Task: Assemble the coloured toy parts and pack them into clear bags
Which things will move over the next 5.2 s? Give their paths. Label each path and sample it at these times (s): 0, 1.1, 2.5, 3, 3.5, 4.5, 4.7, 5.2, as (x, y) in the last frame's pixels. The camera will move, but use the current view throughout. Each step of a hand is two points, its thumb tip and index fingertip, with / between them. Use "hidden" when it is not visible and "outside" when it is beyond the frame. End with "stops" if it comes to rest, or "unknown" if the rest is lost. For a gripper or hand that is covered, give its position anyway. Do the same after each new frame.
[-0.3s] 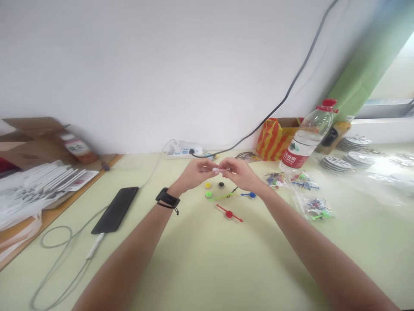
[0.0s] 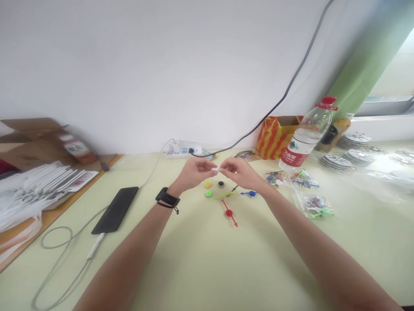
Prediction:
white round toy base: (214, 170) (209, 171) (215, 186) (221, 185) (247, 207) hidden hidden hidden
white toy arrow: (217, 169) hidden (212, 186) (223, 190) (250, 209) hidden hidden hidden
red arrow spinner: (229, 213) (229, 213) (229, 213) (229, 213) (229, 213) (257, 206) stops
left hand: (220, 173)/(217, 170) (210, 173)/(210, 169) (214, 187)/(217, 187) (220, 186)/(220, 186) (214, 178)/(212, 177) (212, 190)/(214, 186) (218, 190)/(220, 183) (223, 187)/(224, 185)
right hand: (221, 170)/(221, 174) (221, 167)/(234, 182) (222, 189)/(223, 186) (219, 185)/(231, 188) (245, 206)/(250, 203) (252, 201)/(248, 195) (243, 185)/(239, 185) (241, 185)/(238, 187)

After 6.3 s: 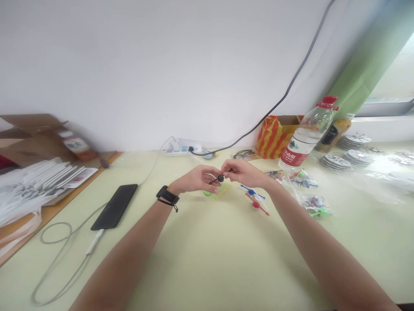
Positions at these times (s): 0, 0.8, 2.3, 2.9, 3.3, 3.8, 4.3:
black toy arrow: (219, 178) (221, 177) (220, 180) (220, 181) (216, 189) (219, 185) (222, 185)
left hand: (219, 193)/(225, 178) (221, 184)/(223, 177) (221, 189)/(220, 183) (222, 188)/(219, 184) (221, 189)/(220, 186) (217, 186)/(218, 180) (220, 186)/(221, 181)
right hand: (225, 176)/(224, 176) (226, 178)/(226, 178) (224, 180)/(225, 181) (224, 184)/(225, 182) (226, 188)/(226, 187) (233, 191)/(236, 164) (226, 205)/(245, 213)

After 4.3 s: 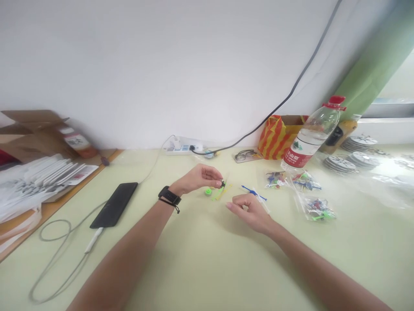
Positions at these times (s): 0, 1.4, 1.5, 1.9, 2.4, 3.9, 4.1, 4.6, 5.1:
black round toy base: (223, 183) (236, 200) stops
black toy arrow: (223, 186) (238, 201) stops
left hand: (221, 186)/(222, 181) (237, 205)/(232, 200) (237, 206)/(234, 199) (243, 212)/(252, 205) (215, 180)/(217, 178) (220, 207)/(224, 207) (220, 208)/(224, 207) (219, 208)/(221, 209) (217, 208)/(219, 209)
right hand: (227, 206)/(246, 215) (226, 225)/(215, 217) (226, 225)/(217, 220) (226, 226)/(218, 212) (224, 227)/(215, 211) (231, 210)/(226, 205) (231, 210)/(223, 207) (231, 212)/(223, 209) (229, 213)/(220, 210)

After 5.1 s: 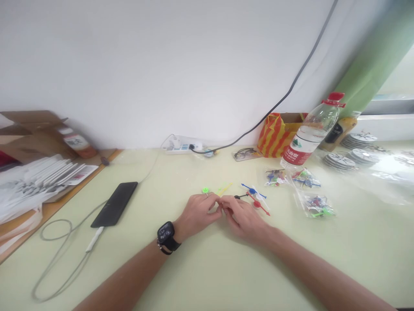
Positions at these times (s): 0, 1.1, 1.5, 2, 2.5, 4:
yellow round toy base: hidden hidden hidden hidden (213, 194) (210, 186)
yellow toy arrow: (224, 189) (227, 194) (228, 197) (227, 192) (237, 189) (211, 186)
left hand: (217, 207)/(219, 207) (217, 202)/(218, 205) (216, 202)/(217, 205) (211, 193)/(217, 191) (221, 197)/(218, 194) (215, 191)/(214, 186)
right hand: (229, 211)/(220, 208) (232, 203)/(235, 208) (241, 198)/(235, 199) (237, 195)/(233, 198) (240, 191)/(233, 187) (240, 186)/(237, 199)

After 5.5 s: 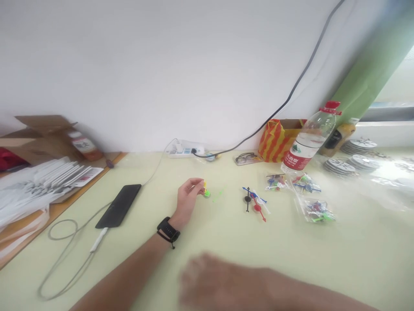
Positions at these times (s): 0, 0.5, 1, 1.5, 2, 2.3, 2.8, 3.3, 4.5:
yellow round toy base: (204, 185) (218, 195) (219, 197) (220, 196) (221, 201) (220, 200) (221, 201) (220, 201) (241, 185)
yellow toy arrow: (205, 186) (217, 199) (219, 198) (220, 196) (221, 208) (221, 201) (223, 202) (221, 202) (241, 186)
left hand: (204, 182)/(204, 182) (217, 193)/(218, 190) (218, 197)/(220, 195) (218, 197)/(218, 193) (220, 200)/(221, 197) (220, 201)/(221, 198) (220, 201)/(221, 198) (220, 200)/(221, 198) (216, 203)/(221, 193)
right hand: outside/(180, 304) (228, 206)/(225, 190) (231, 203)/(243, 220) (226, 208)/(227, 211) (229, 208)/(230, 209) (227, 207)/(235, 217) (229, 208)/(226, 202) (232, 201)/(245, 216) (243, 190)/(243, 193)

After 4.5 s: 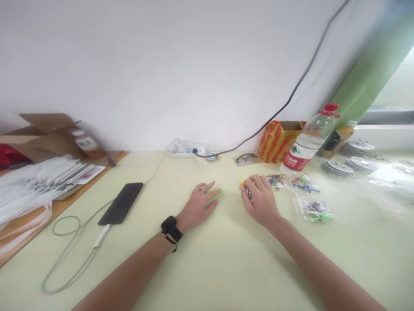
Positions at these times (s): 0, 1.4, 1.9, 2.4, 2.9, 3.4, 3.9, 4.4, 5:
yellow toy arrow: (241, 186) hidden hidden hidden (247, 192) hidden hidden hidden hidden
green round toy base: hidden (210, 204) (211, 203) (215, 202) (218, 202) (222, 201) (221, 203) (225, 200) (222, 196)
green toy arrow: (222, 190) (223, 201) (225, 204) (224, 204) (218, 209) (225, 201) (223, 203) stops
left hand: (217, 202)/(222, 192) (219, 203)/(224, 205) (222, 203)/(226, 206) (220, 198)/(223, 198) (221, 199)/(222, 197) (225, 206)/(227, 200) (223, 206)/(224, 203) (223, 203)/(224, 198) (219, 196)/(220, 193)
right hand: (244, 189)/(243, 192) (232, 209)/(227, 206) (228, 216)/(230, 207) (234, 204)/(232, 208) (233, 207)/(228, 210) (234, 203)/(229, 206) (234, 204)/(230, 207) (235, 197)/(231, 193) (231, 204)/(232, 196)

